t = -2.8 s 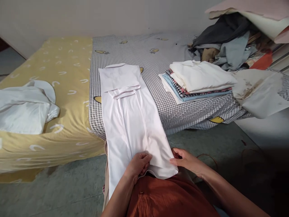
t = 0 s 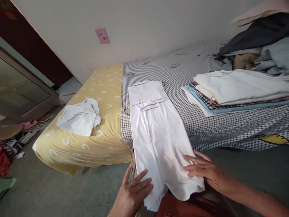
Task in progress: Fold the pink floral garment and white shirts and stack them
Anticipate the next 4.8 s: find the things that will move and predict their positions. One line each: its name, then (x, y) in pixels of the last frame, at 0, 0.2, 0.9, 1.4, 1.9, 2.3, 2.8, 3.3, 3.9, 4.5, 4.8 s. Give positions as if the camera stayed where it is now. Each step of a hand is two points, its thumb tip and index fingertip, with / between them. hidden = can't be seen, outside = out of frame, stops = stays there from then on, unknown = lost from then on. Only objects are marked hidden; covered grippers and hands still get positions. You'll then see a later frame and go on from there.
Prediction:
white button-up shirt: (156, 137) (156, 135) (151, 116) (151, 115) (149, 116) (148, 110) (148, 115) (147, 111) (146, 110) (148, 113) (148, 115)
left hand: (145, 190)/(152, 187) (146, 183)/(153, 182) (135, 113)/(132, 114) (133, 113)/(132, 114) unknown
right hand: (197, 170)/(188, 178) (196, 165)/(191, 170) (168, 106)/(167, 106) (161, 105)/(158, 97) (150, 118)/(145, 114) (150, 120)/(145, 115) (149, 116)/(144, 112) (149, 115)/(144, 111) (156, 110)/(149, 107) (151, 111)/(150, 104) (152, 112)/(151, 105)

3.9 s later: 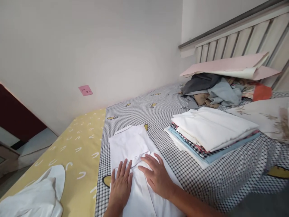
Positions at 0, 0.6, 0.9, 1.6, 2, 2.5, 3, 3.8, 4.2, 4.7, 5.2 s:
white button-up shirt: (135, 169) (138, 174) (139, 178) (138, 173) (139, 174) (143, 177) (142, 177) (143, 184) (142, 179) (147, 214) (138, 170)
left hand: (129, 174)/(131, 162) (130, 174)/(132, 162) (132, 174)/(133, 162) (128, 179)/(128, 166) (111, 202)/(115, 189) outside/(97, 203) outside outside/(125, 215) (118, 216)/(122, 206) unknown
right hand: (146, 174)/(137, 169) (141, 174)/(139, 160) (142, 173)/(141, 160) (143, 173)/(142, 159) (144, 172)/(142, 160) (165, 166)/(156, 153) (191, 185)/(171, 189) (181, 187)/(164, 188) (172, 187)/(166, 186) outside (145, 145)/(145, 145)

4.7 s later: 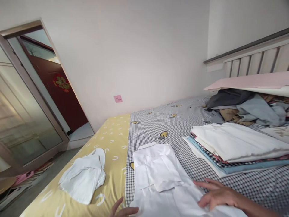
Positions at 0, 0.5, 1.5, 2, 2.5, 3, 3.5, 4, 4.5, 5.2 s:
white button-up shirt: (165, 187) (158, 162) (157, 164) (154, 162) (157, 162) (156, 162) (158, 161) (157, 163) (159, 163) (157, 164)
right hand: (207, 207)/(204, 208) (165, 143)/(165, 145) (167, 147)/(163, 139) (164, 165)/(160, 158) (189, 161)/(185, 152) (160, 161)/(159, 153) (157, 167)/(155, 158) (158, 168)/(155, 161) stops

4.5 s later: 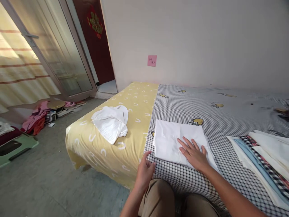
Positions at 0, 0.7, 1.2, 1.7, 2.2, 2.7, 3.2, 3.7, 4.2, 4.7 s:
white button-up shirt: (181, 143) (180, 143) (181, 143) (182, 140) (181, 139) (183, 140) (177, 139) (175, 141) (176, 146) (179, 142)
left hand: (156, 161)/(151, 153) (158, 154)/(158, 159) (153, 152)/(151, 160) (175, 143)/(175, 135) (182, 130)/(179, 126) (181, 130)/(178, 124) (182, 131)/(179, 125) (182, 131)/(180, 125) (158, 127)/(156, 122) (161, 127)/(157, 121)
right hand: (181, 147)/(178, 140) (180, 147)/(177, 140) (178, 146)/(176, 138) (178, 144)/(176, 136) (179, 143)/(177, 135) (182, 144)/(178, 137) (192, 148)/(188, 136) (185, 131)/(187, 125) (185, 130)/(187, 125) (209, 162)/(205, 150)

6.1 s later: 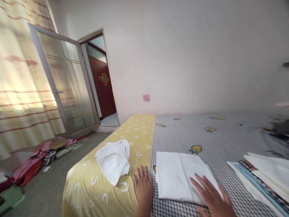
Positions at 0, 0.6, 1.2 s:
right hand: (199, 199)/(187, 181) (192, 198)/(174, 176) (190, 192)/(173, 178)

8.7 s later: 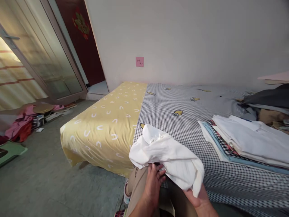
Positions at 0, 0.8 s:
left hand: (152, 164)/(156, 161) (145, 161)/(151, 158)

